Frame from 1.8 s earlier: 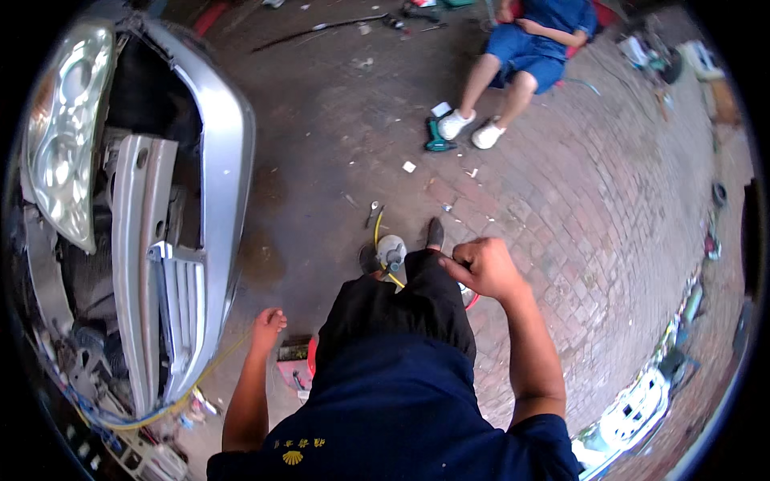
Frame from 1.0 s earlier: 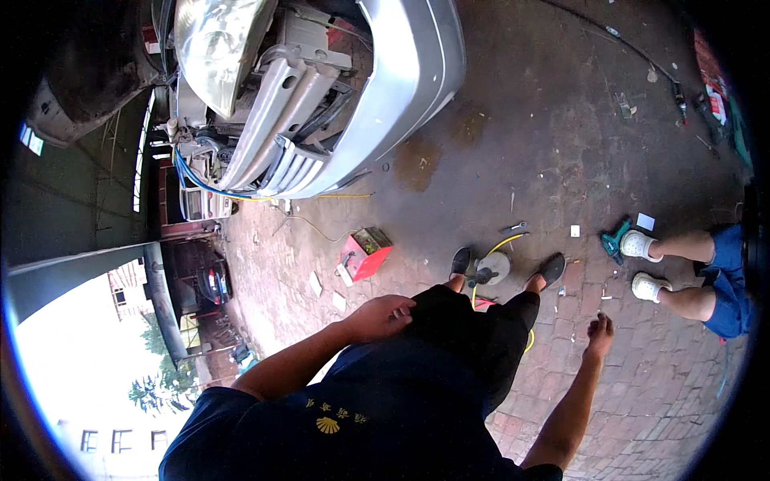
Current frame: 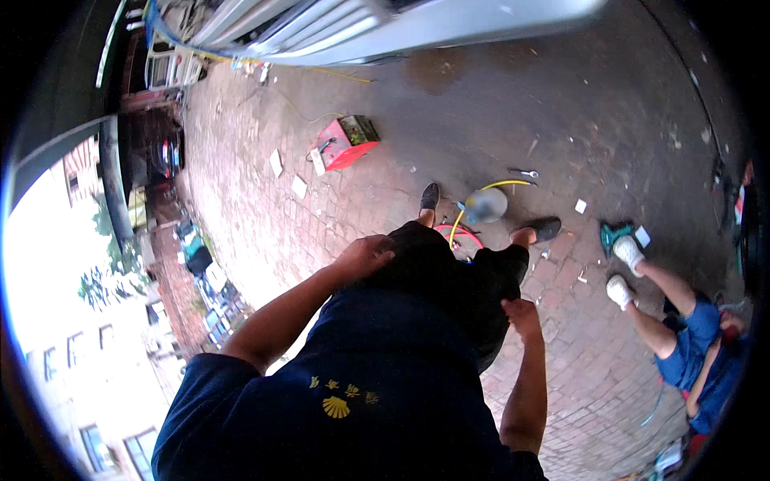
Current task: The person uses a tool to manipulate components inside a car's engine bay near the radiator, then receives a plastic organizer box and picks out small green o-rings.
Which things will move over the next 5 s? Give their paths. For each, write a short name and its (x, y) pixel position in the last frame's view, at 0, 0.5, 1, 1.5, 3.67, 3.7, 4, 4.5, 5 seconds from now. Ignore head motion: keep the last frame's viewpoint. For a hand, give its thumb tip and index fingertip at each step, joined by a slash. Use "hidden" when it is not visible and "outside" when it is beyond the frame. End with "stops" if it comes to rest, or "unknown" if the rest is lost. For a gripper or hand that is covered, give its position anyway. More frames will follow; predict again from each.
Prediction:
left hand: (392, 256)/(391, 245) (312, 203)/(335, 205) (218, 175)/(230, 174) (219, 85)/(224, 87) (145, 32)/(141, 28) (140, 31)/(135, 28) (132, 24)/(128, 25) (146, 11)/(148, 13) (148, 9)/(146, 12)
right hand: (505, 301)/(509, 314) (295, 237)/(306, 237) (187, 242)/(191, 231) unknown

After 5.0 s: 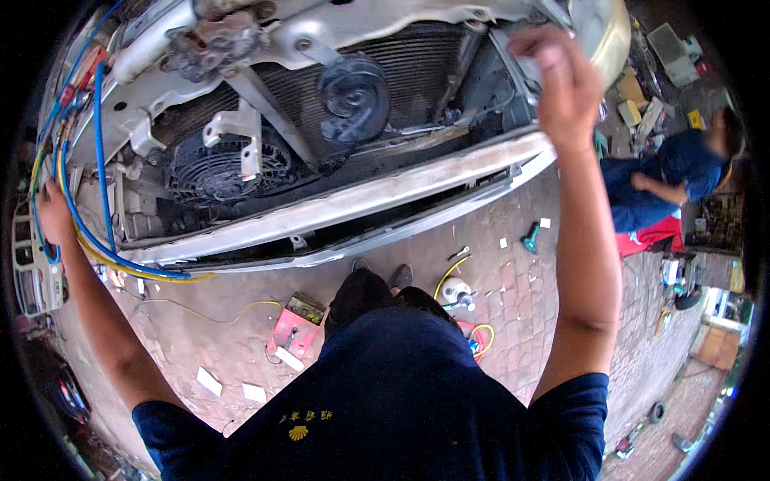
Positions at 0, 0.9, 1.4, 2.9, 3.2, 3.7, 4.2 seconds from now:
small green-handled screwdriver: hidden hidden hidden hidden hidden (470, 321) (636, 175)
left hand: (51, 179)/(45, 188) (41, 184)/(34, 194) (54, 169)/(48, 183) (465, 412)/(501, 400) (458, 430)/(488, 421) (463, 380)/(488, 364) (441, 245)/(447, 228)
right hand: (534, 46)/(520, 41) (437, 110)/(458, 117) (454, 109)/(475, 119) (361, 288)/(335, 293) (356, 311)/(341, 314) (479, 258)/(470, 275) (645, 170)/(637, 166)

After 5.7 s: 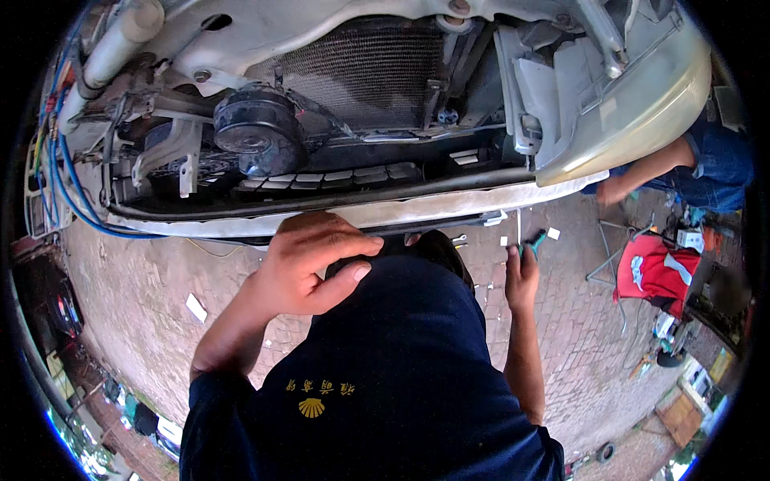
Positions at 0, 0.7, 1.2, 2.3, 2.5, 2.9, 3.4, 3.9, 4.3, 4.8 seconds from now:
small green-handled screwdriver: (520, 238) hidden hidden hidden hidden hidden (465, 135) (462, 133) (457, 136) (451, 139)
left hand: (365, 269)/(377, 245) (418, 178)/(424, 169) (437, 137)/(442, 108) (477, 123)/(491, 104) (456, 119)/(457, 100) (409, 158)/(412, 139) (337, 224)/(334, 187) (337, 224)/(329, 190) (345, 224)/(333, 188) (391, 202)/(391, 177)
right hand: (512, 248)/(513, 254) (467, 199)/(470, 182) (484, 168)/(464, 151) (441, 168)/(446, 150) (432, 166)/(444, 143) (449, 161)/(457, 139) (472, 168)/(472, 146) (473, 166)/(470, 145) (471, 167)/(467, 149) (464, 161)/(459, 144)

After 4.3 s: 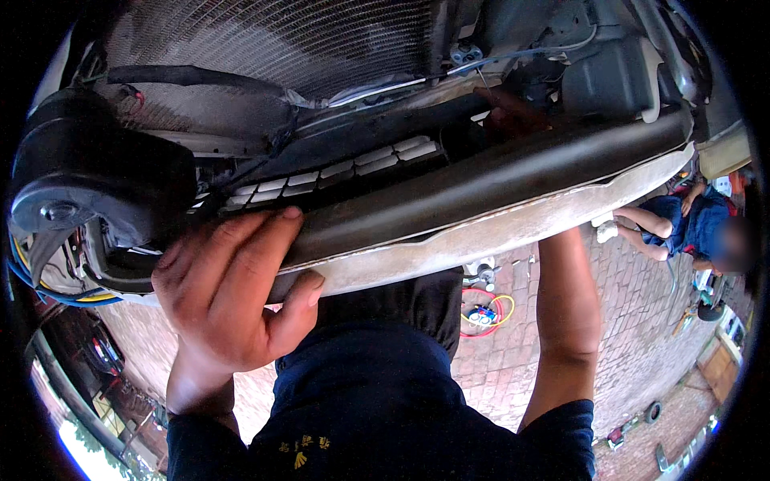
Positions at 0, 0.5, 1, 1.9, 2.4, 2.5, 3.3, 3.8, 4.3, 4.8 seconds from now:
small green-handled screwdriver: (482, 85) (474, 92) (466, 99) (476, 92) (471, 92) (470, 92) (469, 92) (479, 90) stops
left hand: (318, 277)/(287, 211) (394, 241)/(390, 168) (437, 105)/(438, 57) (451, 96)/(455, 60) (458, 84)/(455, 85) (444, 80)/(450, 62) (445, 72)/(452, 80) (450, 81)/(451, 78) (449, 80)/(456, 67) (451, 100)/(428, 91)
right hand: (512, 128)/(500, 102) (499, 120)/(487, 97) (477, 116)/(465, 97) (486, 111)/(462, 99) (485, 109)/(465, 96) (483, 113)/(461, 97) (499, 102)/(481, 93) (488, 113)/(468, 107) (509, 117)/(485, 97) (501, 112)/(475, 92)

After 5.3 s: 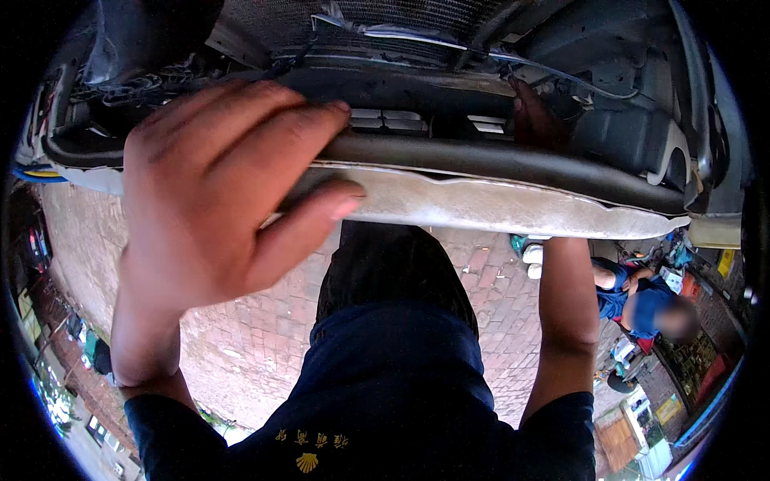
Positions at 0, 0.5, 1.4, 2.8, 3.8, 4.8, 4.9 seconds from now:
small green-handled screwdriver: (515, 82) (516, 87) (659, 340) hidden hidden hidden hidden
left hand: (325, 195)/(331, 110) (341, 176)/(335, 109) (124, 184)/(129, 145) (134, 168)/(132, 130) (138, 174)/(134, 131) (131, 172)/(126, 127) (129, 170)/(124, 125)
right hand: (511, 103)/(506, 81) (512, 102)/(489, 86) (640, 394)/(657, 320) (578, 117)/(579, 113) (559, 110)/(565, 104) (562, 103)/(571, 100) (560, 102)/(569, 101)

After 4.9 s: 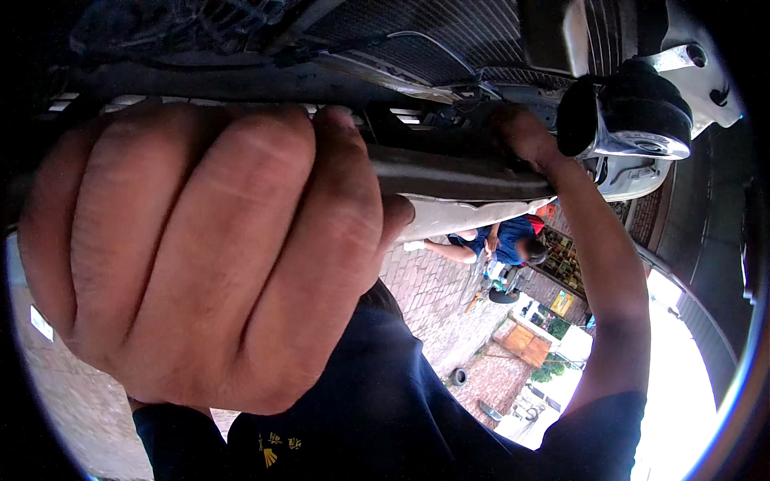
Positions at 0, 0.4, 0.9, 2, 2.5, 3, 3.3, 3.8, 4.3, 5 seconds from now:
small green-handled screwdriver: hidden hidden hidden hidden (519, 162) (515, 134) (533, 138) (506, 147) (516, 144) (517, 139)
left hand: (376, 219)/(342, 112) (351, 221)/(328, 127) (329, 219)/(325, 136) (353, 210)/(324, 127) (341, 226)/(332, 136) (357, 214)/(327, 135) (372, 214)/(328, 133) (360, 209)/(333, 129) (357, 203)/(328, 138) (350, 201)/(321, 133)
right hand: (500, 120)/(499, 116) (499, 122)/(495, 122) (498, 120)/(499, 119) (496, 119)/(494, 119) (505, 125)/(502, 121) (501, 126)/(498, 126) (512, 109)/(500, 109) (492, 117)/(495, 119) (497, 100)/(500, 105) (498, 101)/(502, 105)

